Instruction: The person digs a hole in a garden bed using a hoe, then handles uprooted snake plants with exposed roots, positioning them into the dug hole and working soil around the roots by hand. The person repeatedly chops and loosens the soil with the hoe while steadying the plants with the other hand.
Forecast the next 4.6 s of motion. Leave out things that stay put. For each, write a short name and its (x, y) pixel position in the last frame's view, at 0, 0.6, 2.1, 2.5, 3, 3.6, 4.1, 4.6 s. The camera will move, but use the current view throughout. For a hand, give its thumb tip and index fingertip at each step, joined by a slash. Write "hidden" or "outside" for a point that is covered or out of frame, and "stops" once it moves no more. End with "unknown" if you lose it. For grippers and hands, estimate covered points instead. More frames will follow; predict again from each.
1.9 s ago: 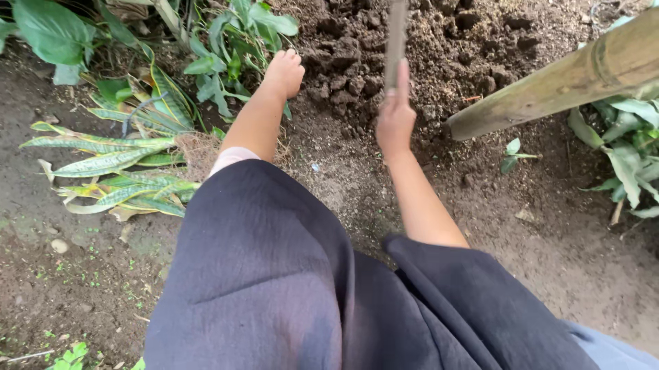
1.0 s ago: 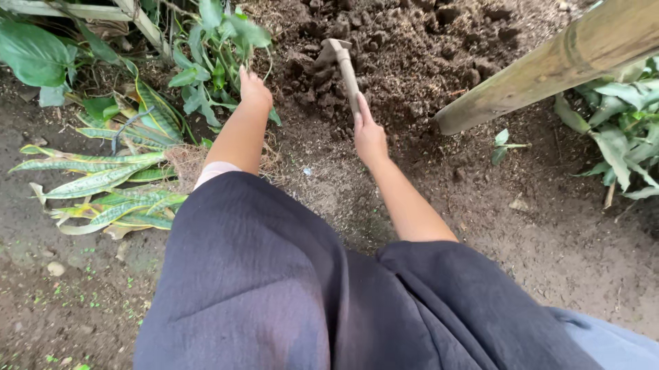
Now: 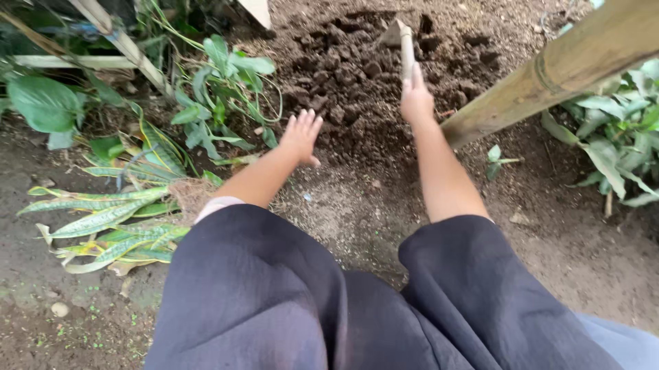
small hoe with wooden handle: (408, 62) (438, 21) (464, 36) (480, 26) (464, 23) (449, 87) (425, 77) (430, 98)
left hand: (320, 166)/(321, 115) (318, 176)/(320, 120) (317, 179)/(321, 120) (318, 178)/(321, 119) (317, 179)/(320, 121) (315, 180)/(318, 122) (326, 172)/(319, 118) (350, 156)/(362, 116)
right hand: (407, 68)/(420, 47) (435, 25)/outside (452, 38)/(480, 20) (473, 22)/outside (460, 12)/outside (443, 86)/(461, 79) (420, 94)/(438, 72) (421, 128)/(439, 106)

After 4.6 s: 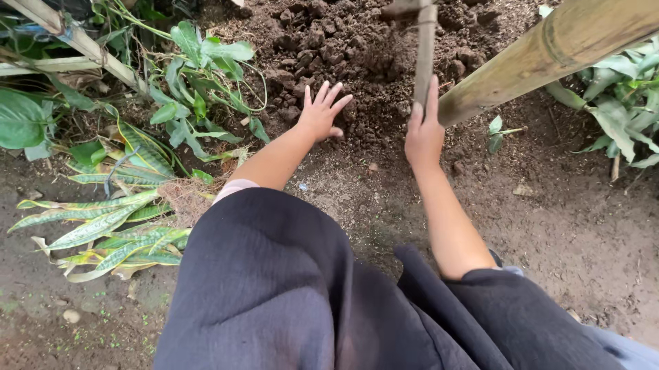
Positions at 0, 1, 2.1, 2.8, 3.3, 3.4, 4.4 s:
small hoe with wooden handle: (424, 68) (377, 102) (356, 67) (340, 52) (313, 63) (316, 49) (339, 77)
left hand: (343, 136)/(353, 93) (299, 107)/(297, 88) (306, 127)/(292, 87) (295, 113)/(274, 73) (265, 117)/(239, 78) (263, 122)/(239, 82) (277, 121)/(266, 85)
right hand: (417, 102)/(435, 76) (374, 132)/(390, 106) (358, 98)/(368, 70) (350, 80)/(354, 49) (325, 90)/(327, 68) (329, 83)/(330, 57) (355, 86)/(352, 59)

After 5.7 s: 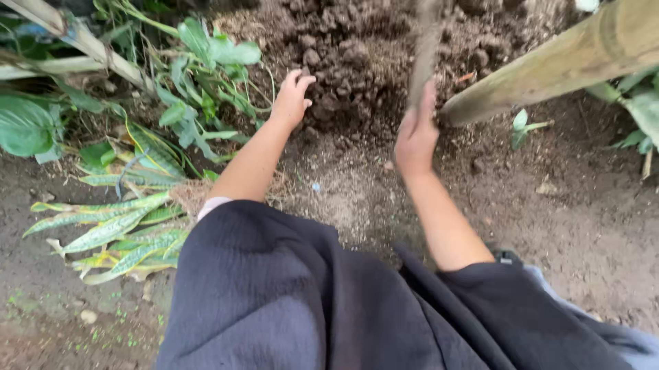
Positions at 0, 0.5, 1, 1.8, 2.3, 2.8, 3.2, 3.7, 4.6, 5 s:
small hoe with wooden handle: (424, 57) (382, 101) (379, 118) (407, 132) (558, 150) (564, 55) hidden hidden outside (550, 29)
left hand: (310, 105)/(313, 79) (301, 67)/(302, 54) (311, 59)/(316, 37) (338, 141)/(339, 95) (353, 107)/(348, 62) (487, 110)/(469, 60) (482, 114)/(464, 67) (409, 119)/(392, 56) (377, 130)/(366, 73) (380, 128)/(370, 71)
right hand: (407, 103)/(426, 72) (384, 128)/(394, 98) (376, 144)/(387, 115) (422, 159)/(420, 125) (545, 182)/(559, 148) (557, 58)/(579, 38) (586, 21)/(603, 6) outside/(580, 6) (545, 4)/outside (542, 55)/(571, 19)

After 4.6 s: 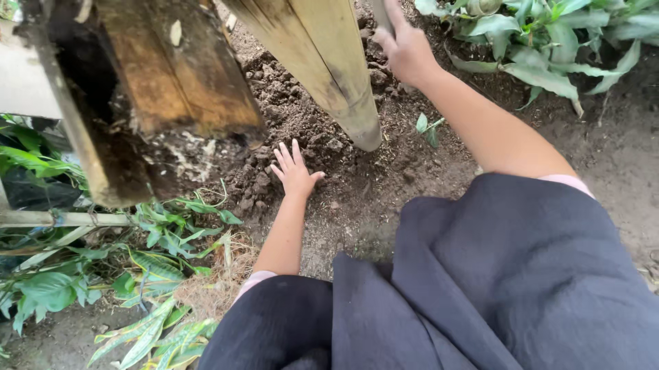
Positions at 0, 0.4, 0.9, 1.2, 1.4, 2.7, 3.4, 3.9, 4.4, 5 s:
small hoe with wooden handle: (383, 18) (401, 44) (431, 92) (403, 102) (447, 74) (241, 144) (215, 126) (239, 151) (246, 147) (238, 123)
left hand: (325, 174)/(291, 136) (328, 171)/(294, 134) (331, 166)/(296, 130) (334, 159)/(295, 124) (330, 158)/(293, 120) (207, 206)/(205, 199) (224, 222)/(212, 205) (224, 212)/(204, 194) stops
right hand: (380, 32)/outside (408, 64)/(413, 29) (428, 107)/(436, 71) (419, 125)/(411, 94) (446, 75)/(453, 55) (250, 158)/(245, 131) (228, 137)/(219, 113) (236, 149)/(226, 127) (260, 160)/(248, 137) (240, 132)/(235, 104)

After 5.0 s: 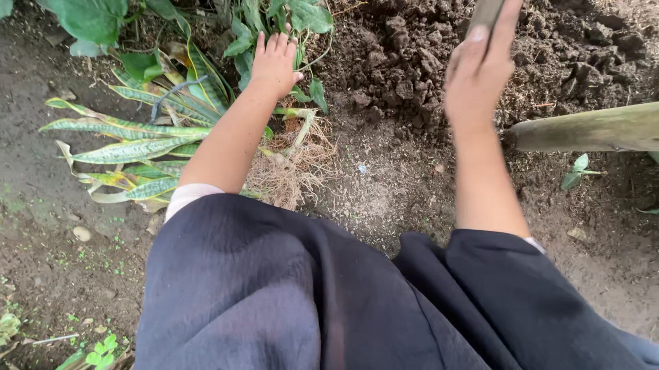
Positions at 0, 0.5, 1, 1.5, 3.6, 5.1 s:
small hoe with wooden handle: (484, 18) (438, 49) (407, 74) (419, 24) outside hidden
left hand: (302, 76)/(292, 36) (305, 74)/(293, 36) (309, 74)/(299, 35) (318, 82)/(312, 46) (353, 140)/(354, 102) (369, 152)/(372, 115)
right hand: (476, 31)/outside (442, 87)/(457, 48) (409, 103)/(418, 71) (409, 54)/(428, 24) outside unknown

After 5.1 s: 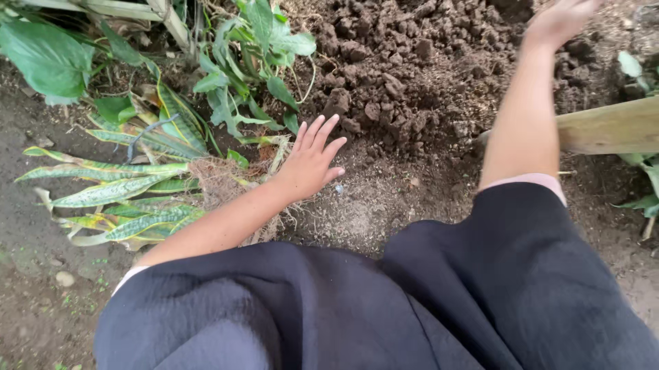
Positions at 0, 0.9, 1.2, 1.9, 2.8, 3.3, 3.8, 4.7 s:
small hoe with wooden handle: hidden (525, 41) (478, 37) (431, 69) (436, 64) (414, 78) (408, 93) (406, 100)
bunch of uprooted snake plants: (142, 188) (142, 188) (142, 188) (142, 188) (142, 188) (142, 188) (142, 188) (169, 190)
left hand: (343, 173)/(343, 138) (335, 172)/(333, 137) (325, 169)/(321, 133) (316, 162)/(309, 125) (343, 110)/(349, 90) unknown

